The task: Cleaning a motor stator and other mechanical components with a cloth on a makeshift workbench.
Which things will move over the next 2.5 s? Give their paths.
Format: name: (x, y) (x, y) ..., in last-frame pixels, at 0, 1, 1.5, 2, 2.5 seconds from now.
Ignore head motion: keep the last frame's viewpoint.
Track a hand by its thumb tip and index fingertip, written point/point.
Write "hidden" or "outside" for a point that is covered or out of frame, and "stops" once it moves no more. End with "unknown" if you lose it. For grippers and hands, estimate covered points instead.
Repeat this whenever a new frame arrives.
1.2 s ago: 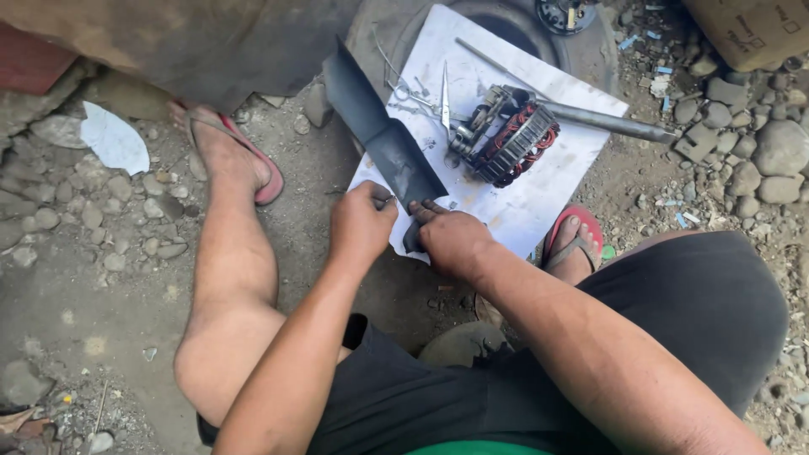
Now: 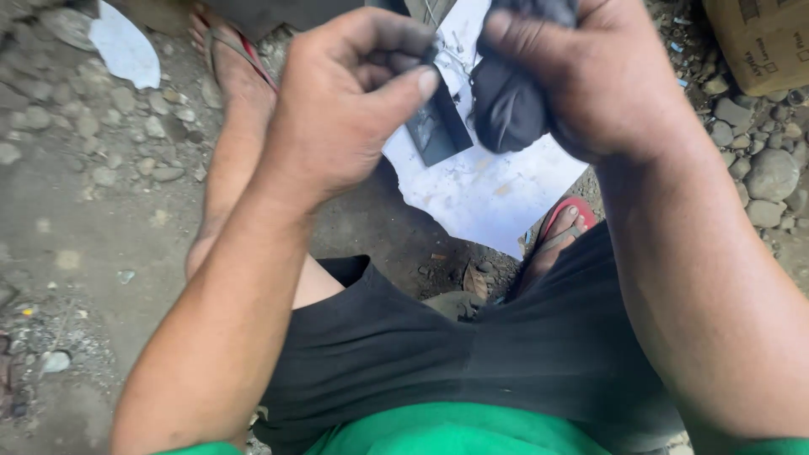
dark grey cloth: (516, 86) (480, 11) (442, 22) (494, 25) (519, 199)
small dark mechanical part: (429, 57) outside outside (376, 25) (483, 177)
left hand: (431, 73)/(431, 40) outside outside (381, 39)/(375, 19) (471, 182)/(480, 169)
right hand: (490, 29)/(510, 42) (465, 31)/(474, 12) (440, 37)/(455, 31) (450, 2)/outside (492, 180)/(491, 183)

